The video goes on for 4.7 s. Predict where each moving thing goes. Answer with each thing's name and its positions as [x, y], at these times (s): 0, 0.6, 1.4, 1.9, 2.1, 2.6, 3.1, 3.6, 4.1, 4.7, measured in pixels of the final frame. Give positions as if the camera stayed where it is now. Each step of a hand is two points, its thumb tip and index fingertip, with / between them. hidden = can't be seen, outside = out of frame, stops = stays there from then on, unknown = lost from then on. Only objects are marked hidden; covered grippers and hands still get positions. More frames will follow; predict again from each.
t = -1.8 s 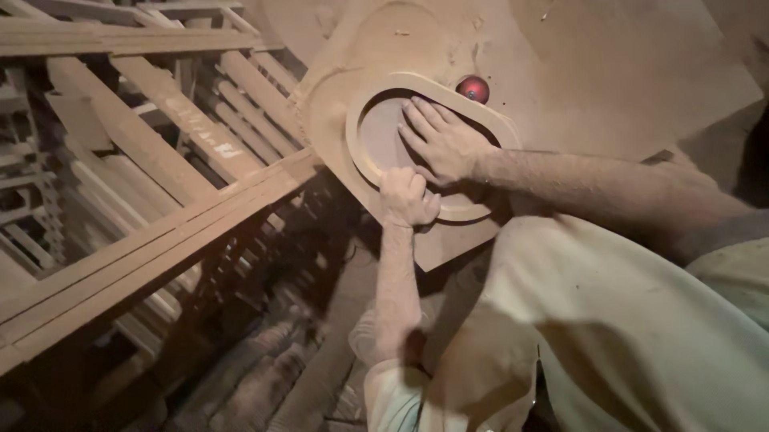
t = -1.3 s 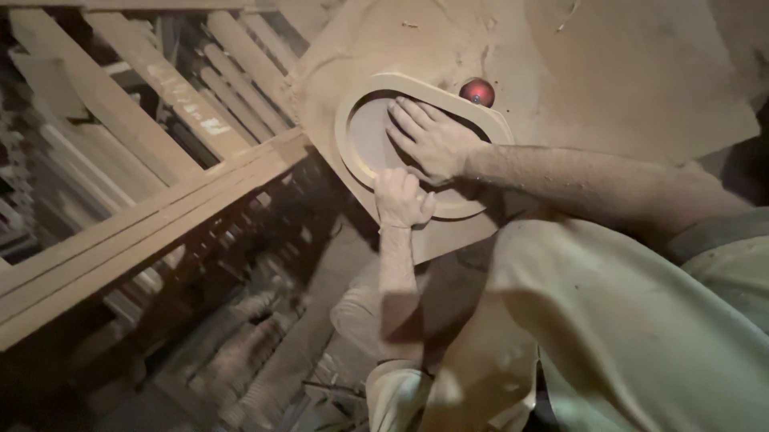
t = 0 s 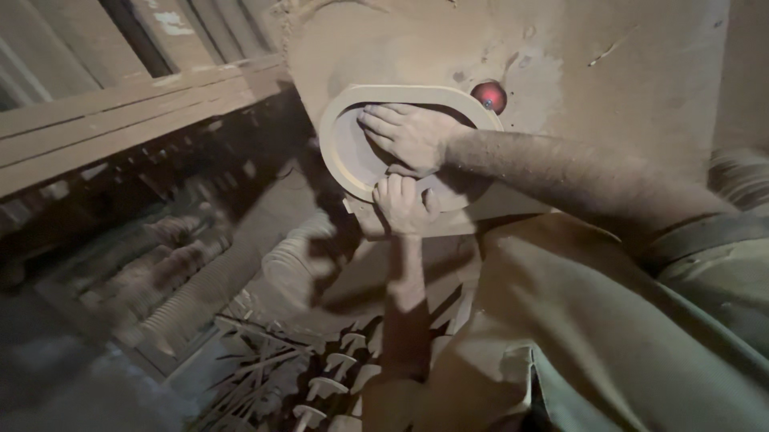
oval wooden tray: [411, 148] [414, 151] [422, 155] [401, 146] [408, 141] [411, 144] [405, 141] [395, 148] [399, 158] [391, 140]
left hand: [432, 184]/[415, 184] [448, 184]/[435, 187] [398, 182]/[375, 157] [371, 156]/[362, 115] [377, 148]/[365, 108] [380, 146]/[364, 110] [373, 153]/[353, 122] [365, 169]/[340, 143] [373, 184]/[344, 164] [372, 169]/[340, 152]
right hand: [396, 171]/[370, 128] [399, 173]/[374, 153] [415, 169]/[426, 114] [401, 162]/[411, 109] [406, 162]/[414, 106] [409, 165]/[413, 109] [404, 160]/[398, 104] [390, 179]/[378, 124] [395, 186]/[374, 135] [392, 165]/[363, 116]

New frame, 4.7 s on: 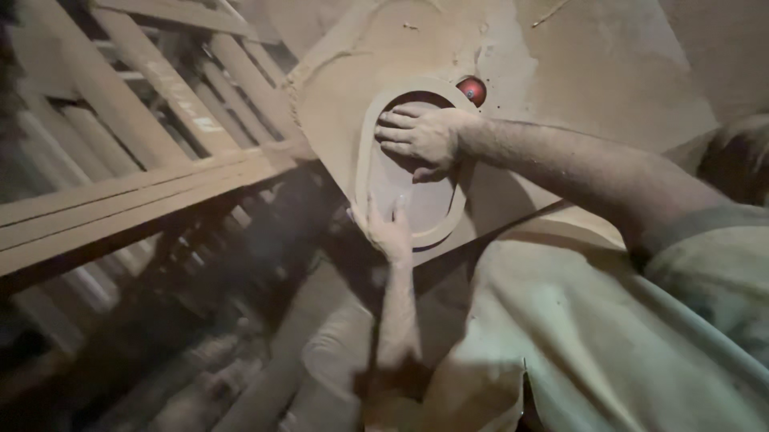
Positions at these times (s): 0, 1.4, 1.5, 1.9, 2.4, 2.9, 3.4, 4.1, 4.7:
oval wooden tray: [415, 162] [435, 171] [435, 173] [436, 176] [440, 172] [435, 167] [420, 162] [418, 159] [417, 165]
left hand: [403, 199]/[370, 192] [426, 237]/[414, 226] [429, 239]/[415, 230] [441, 241]/[425, 238] [471, 236]/[447, 237] [467, 225]/[449, 226] [451, 224]/[436, 222] [464, 210]/[446, 214] [472, 200]/[459, 210]
right hand: [421, 180]/[384, 142] [409, 183]/[409, 134] [409, 187]/[409, 136] [410, 194]/[402, 143] [413, 188]/[399, 140] [406, 179]/[392, 134] [394, 172]/[379, 127] [387, 171]/[365, 126] [393, 188]/[358, 154]

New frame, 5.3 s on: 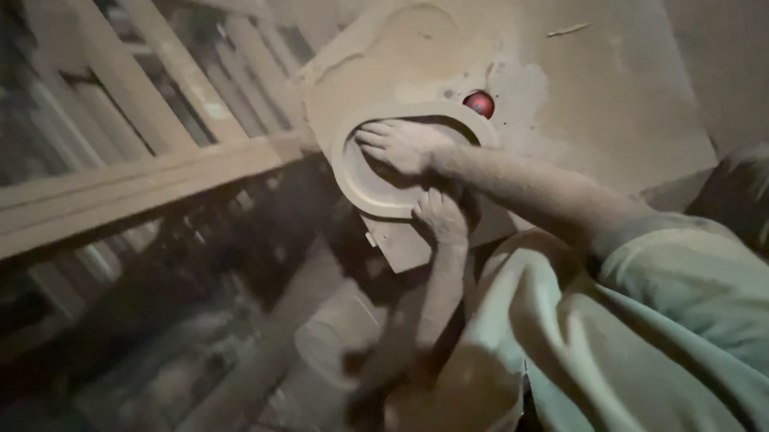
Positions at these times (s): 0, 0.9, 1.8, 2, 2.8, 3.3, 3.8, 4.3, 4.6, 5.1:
oval wooden tray: [412, 160] [420, 144] [416, 160] [418, 163] [429, 182] [435, 188] [431, 176] [456, 179] [449, 173] [443, 175]
left hand: [448, 186]/[447, 193] [375, 118]/[363, 76] [351, 146]/[340, 125] [352, 156]/[330, 134] [369, 205]/[345, 193] [389, 231]/[365, 227] [389, 216]/[374, 199] [431, 220]/[402, 203] [433, 208]/[399, 176] [441, 211]/[430, 158]
right hand: [383, 167]/[362, 142] [414, 172]/[410, 121] [410, 183]/[392, 136] [412, 185]/[391, 142] [428, 198]/[397, 177] [434, 203]/[410, 197] [419, 183]/[407, 176] [438, 174]/[449, 129] [427, 173]/[433, 125] [426, 167]/[426, 120]

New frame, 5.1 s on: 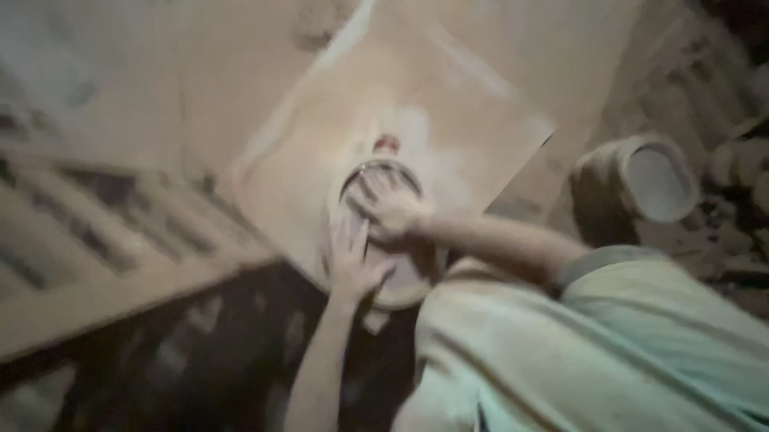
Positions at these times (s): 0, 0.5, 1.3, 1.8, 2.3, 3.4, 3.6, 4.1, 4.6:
oval wooden tray: [382, 232] [379, 229] [376, 232] [379, 224] [353, 214] [336, 193] [335, 204] [340, 198] [345, 221]
left hand: [394, 265]/[366, 219] [398, 271]/[362, 235] [410, 266]/[361, 246] [414, 253]/[363, 246] [386, 244]/[333, 240] [283, 171]/[262, 149] [269, 214]/[244, 191] [352, 251]/[312, 261] [349, 278]/[315, 308]
right hand: [365, 231]/[350, 193] [364, 240]/[342, 207] [364, 252]/[334, 225] [368, 248]/[329, 227] [340, 241]/[309, 214] [326, 218]/[305, 185] [325, 221]/[293, 201] [314, 208]/[286, 221] [343, 205]/[299, 208]

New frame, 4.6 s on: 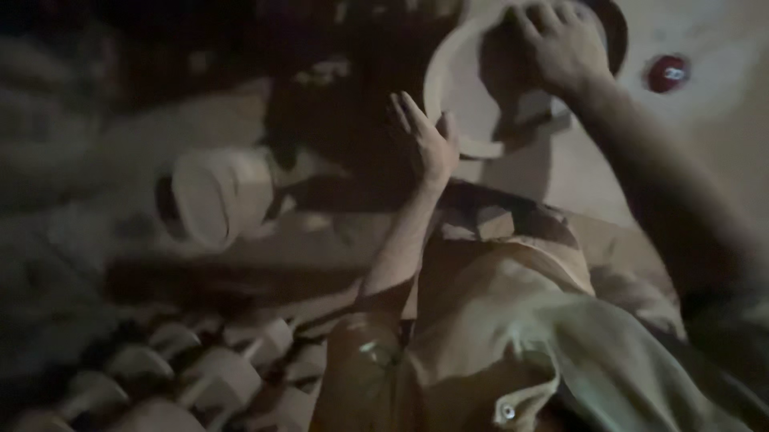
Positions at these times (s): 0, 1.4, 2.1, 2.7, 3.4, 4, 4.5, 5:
oval wooden tray: [517, 70] [210, 202] hidden hidden hidden [181, 181] stops
oval wooden tray: [640, 335] [640, 335] [640, 335] [640, 335] [627, 338] [701, 303] [513, 127] [544, 107]
left hand: [449, 109]/[400, 87] [212, 234]/[221, 240] [270, 218]/[277, 217] outside [627, 408]/[621, 400] [620, 349]/[656, 312] [466, 164]/[452, 131] [504, 148]/[507, 130]
right hand: [532, 54]/outside [435, 281]/[455, 272] [429, 319]/[441, 322] [553, 331]/[551, 335] [624, 313]/[629, 325] [644, 327]/[658, 321] [506, 154]/[538, 121] [532, 125]/[578, 87]

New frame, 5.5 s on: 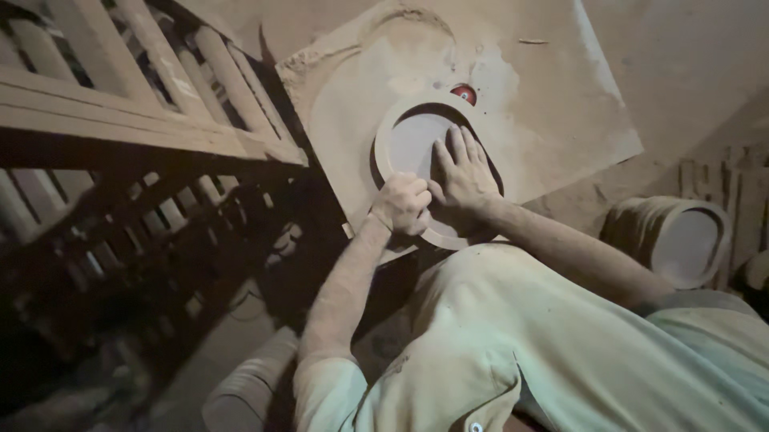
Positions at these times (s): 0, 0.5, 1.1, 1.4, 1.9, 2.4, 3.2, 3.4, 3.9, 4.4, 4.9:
oval wooden tray: [437, 169] [437, 171] [431, 163] [427, 154] [415, 147] [405, 147] [400, 154] [395, 154] [377, 132] [394, 160] [397, 162]
left hand: [424, 211]/[421, 204] [426, 213]/[421, 207] [434, 211]/[426, 202] [432, 204]/[424, 200] [427, 197]/[417, 192] [424, 195]/[412, 194] [430, 191]/[418, 196] [428, 186]/[418, 190] [417, 160]/[401, 152] [426, 192]/[417, 197] [353, 159]/[342, 112]
right hand: [431, 184]/[440, 139] [431, 184]/[437, 137] [425, 178]/[425, 132] [420, 175]/[417, 128] [407, 169]/[398, 122] [398, 172]/[383, 127] [386, 179]/[360, 145] [386, 179]/[357, 149] [367, 149]/[341, 133] [388, 163]/[364, 139] [389, 179]/[399, 132]

